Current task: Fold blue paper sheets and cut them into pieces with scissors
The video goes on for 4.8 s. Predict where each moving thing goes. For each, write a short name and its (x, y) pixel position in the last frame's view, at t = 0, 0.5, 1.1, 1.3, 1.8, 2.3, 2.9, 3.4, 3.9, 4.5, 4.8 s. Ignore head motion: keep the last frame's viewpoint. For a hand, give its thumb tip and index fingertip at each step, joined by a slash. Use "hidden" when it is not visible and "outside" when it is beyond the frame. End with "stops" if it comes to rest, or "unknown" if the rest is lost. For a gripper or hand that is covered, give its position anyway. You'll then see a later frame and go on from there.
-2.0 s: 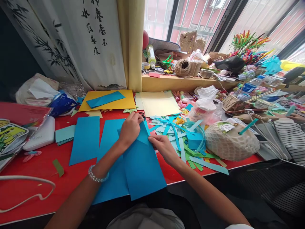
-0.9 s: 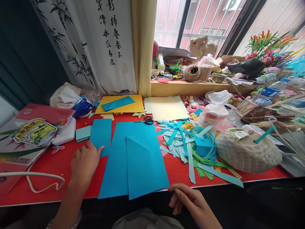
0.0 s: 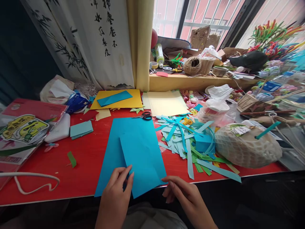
narrow blue paper sheet: (140, 163) (142, 161) (142, 158) (141, 154) (147, 152) (148, 151) (147, 150) (147, 158) (142, 137) (155, 128) (151, 126)
wider blue paper sheet: (156, 159) (141, 160) (140, 159) (139, 156) (145, 154) (145, 154) (145, 153) (144, 161) (142, 140) (157, 130) (152, 128)
left hand: (133, 173)/(134, 166) (136, 161)/(137, 145) (140, 131)/(136, 131) (140, 129)/(136, 130) (139, 122)/(138, 122) (140, 121)/(139, 123) (139, 122)/(139, 123) (144, 127)/(145, 128) (128, 112)/(127, 111) (128, 136)/(127, 137) (139, 135)/(140, 135)
right hand: (169, 181)/(160, 181) (151, 165)/(151, 150) (147, 170)/(149, 153) (151, 147)/(155, 131) (152, 132)/(150, 139) (155, 130)/(149, 133) (154, 131)/(151, 136) (149, 136)/(148, 142) (163, 137)/(169, 146) (168, 102)/(167, 105) (156, 94)/(155, 95)

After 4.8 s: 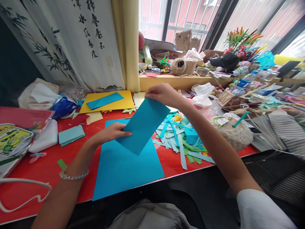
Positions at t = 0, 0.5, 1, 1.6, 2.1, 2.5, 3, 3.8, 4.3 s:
narrow blue paper sheet: (144, 124) (137, 107) (104, 97) (100, 87) (101, 82) (109, 85) (111, 86) (129, 98) (131, 101)
wider blue paper sheet: (146, 126) (139, 107) (106, 97) (103, 87) (103, 82) (111, 84) (113, 85) (131, 98) (133, 101)
black-handled scissors: (137, 115) (137, 116) (136, 116) (144, 116) (147, 133) (149, 132) (149, 131) (157, 121) (158, 122)
left hand: (134, 134)/(134, 134) (134, 121)/(135, 119) (111, 111)/(109, 109) (112, 107)/(110, 103) (117, 108)/(114, 104) (122, 111)/(119, 104) (123, 111)/(122, 106) (133, 117)/(132, 116) (135, 119)/(133, 119)
right hand: (146, 94)/(146, 95) (144, 109)/(141, 109) (141, 116)/(138, 116) (145, 120)/(143, 112) (143, 139)/(138, 133) (143, 135)/(138, 132) (143, 134)/(139, 131) (148, 126)/(151, 116) (149, 126)/(150, 116)

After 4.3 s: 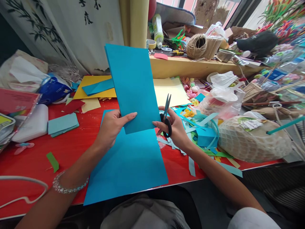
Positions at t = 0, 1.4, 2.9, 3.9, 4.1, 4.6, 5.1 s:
narrow blue paper sheet: (133, 88) (134, 91) (105, 70) (108, 71) (108, 70) stops
wider blue paper sheet: (136, 88) (136, 91) (109, 70) (111, 71) (111, 70) stops
black-handled scissors: (166, 118) (167, 117) (161, 123) (158, 127) stops
left hand: (137, 113)/(135, 112) (139, 114)/(133, 117) (125, 104)/(122, 100) (128, 107)/(126, 103) (128, 107)/(125, 107) (128, 107)/(126, 102) (127, 106)/(123, 110)
right hand: (155, 123)/(156, 109) (155, 123)/(157, 107) (154, 126)/(150, 123) (150, 130)/(146, 127) (150, 130)/(146, 127) (149, 130)/(147, 129) (149, 129)/(150, 132)

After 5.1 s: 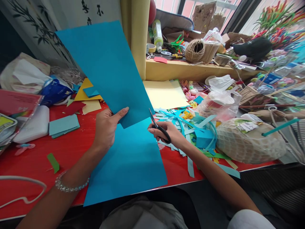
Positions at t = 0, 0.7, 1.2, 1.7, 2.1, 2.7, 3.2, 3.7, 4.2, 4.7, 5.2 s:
narrow blue paper sheet: (108, 73) (109, 74) (120, 82) (119, 83) (125, 85) (129, 89) (130, 91) (133, 95) (135, 95) (137, 98) (140, 101)
wider blue paper sheet: (112, 73) (113, 74) (123, 82) (122, 83) (128, 85) (132, 89) (133, 91) (136, 95) (137, 96) (139, 98) (142, 101)
black-handled scissors: (157, 128) (156, 128) (157, 127) (156, 127) (158, 126) (159, 125) (159, 125) (160, 124) (161, 124) (161, 124) (162, 123)
left hand: (128, 108)/(123, 112) (128, 108)/(121, 114) (133, 111)/(131, 109) (133, 111)/(131, 111) (136, 113)/(134, 113) (137, 115)/(135, 112) (138, 116)/(135, 116) (140, 118)/(139, 115) (141, 119)/(140, 117) (143, 120)/(142, 116) (145, 122)/(144, 119)
right hand: (149, 131)/(150, 133) (148, 132)/(152, 136) (149, 130)/(151, 135) (149, 131)/(153, 137) (150, 128)/(152, 135) (150, 128)/(155, 136) (150, 129)/(156, 136) (151, 127)/(156, 135) (151, 127)/(158, 135) (152, 126)/(160, 134) (154, 123)/(161, 132)

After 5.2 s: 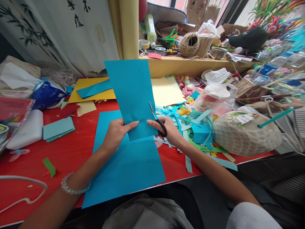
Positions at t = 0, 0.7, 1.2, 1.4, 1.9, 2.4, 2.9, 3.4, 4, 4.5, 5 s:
narrow blue paper sheet: (133, 99) (136, 103) (138, 105) (138, 106) (140, 109) (140, 109) (142, 110) (143, 112) (147, 115) (148, 119) (151, 121)
wider blue paper sheet: (136, 99) (138, 103) (141, 105) (141, 106) (143, 109) (143, 109) (144, 110) (146, 112) (150, 115) (151, 119) (153, 121)
black-handled scissors: (157, 120) (158, 119) (159, 118) (159, 119) (160, 117) (160, 117) (161, 116) (162, 115) (165, 114) (166, 112) (168, 110)
left hand: (140, 121)/(139, 118) (141, 123)/(141, 120) (143, 125)/(143, 121) (143, 125)/(143, 121) (145, 127)/(145, 122) (145, 127)/(145, 123) (147, 129)/(146, 126) (148, 130)/(147, 126) (151, 132)/(149, 129) (152, 133)/(150, 131) (154, 135)/(151, 133)
right hand: (148, 122)/(157, 130) (149, 120)/(157, 129) (150, 120)/(159, 128) (150, 120)/(157, 128) (150, 118)/(157, 126) (151, 118)/(155, 126) (153, 117)/(150, 121) (154, 116)/(151, 118) (157, 113)/(155, 119) (159, 110)/(159, 119) (163, 108)/(160, 117)

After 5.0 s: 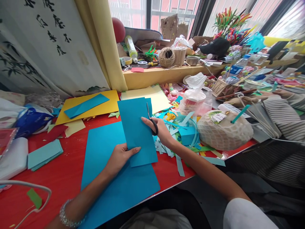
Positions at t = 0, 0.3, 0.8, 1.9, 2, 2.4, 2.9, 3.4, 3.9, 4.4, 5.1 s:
narrow blue paper sheet: (138, 132) (139, 133) (142, 135) (140, 148) (139, 156) (136, 160) (137, 159) (136, 159) (132, 151) (135, 146) (128, 133)
black-handled scissors: (151, 120) (152, 119) (155, 118) (149, 123) (144, 128) (144, 127) (147, 125) stops
left hand: (141, 146)/(141, 144) (142, 147)/(142, 145) (144, 150)/(144, 147) (134, 138)/(133, 137) (125, 132)/(126, 133) (124, 132)/(124, 130) (119, 130)/(120, 130) (119, 130)/(120, 133) (113, 128)/(113, 131) (118, 130)/(118, 132) (122, 131)/(122, 129)
right hand: (144, 119)/(146, 127) (145, 119)/(149, 127) (149, 115)/(146, 122) (140, 128)/(139, 125) (137, 134)/(134, 129) (136, 133)/(134, 125) (138, 129)/(137, 121) (138, 130)/(137, 122) (137, 133)/(134, 126) (139, 129)/(137, 124) (138, 131)/(137, 125)

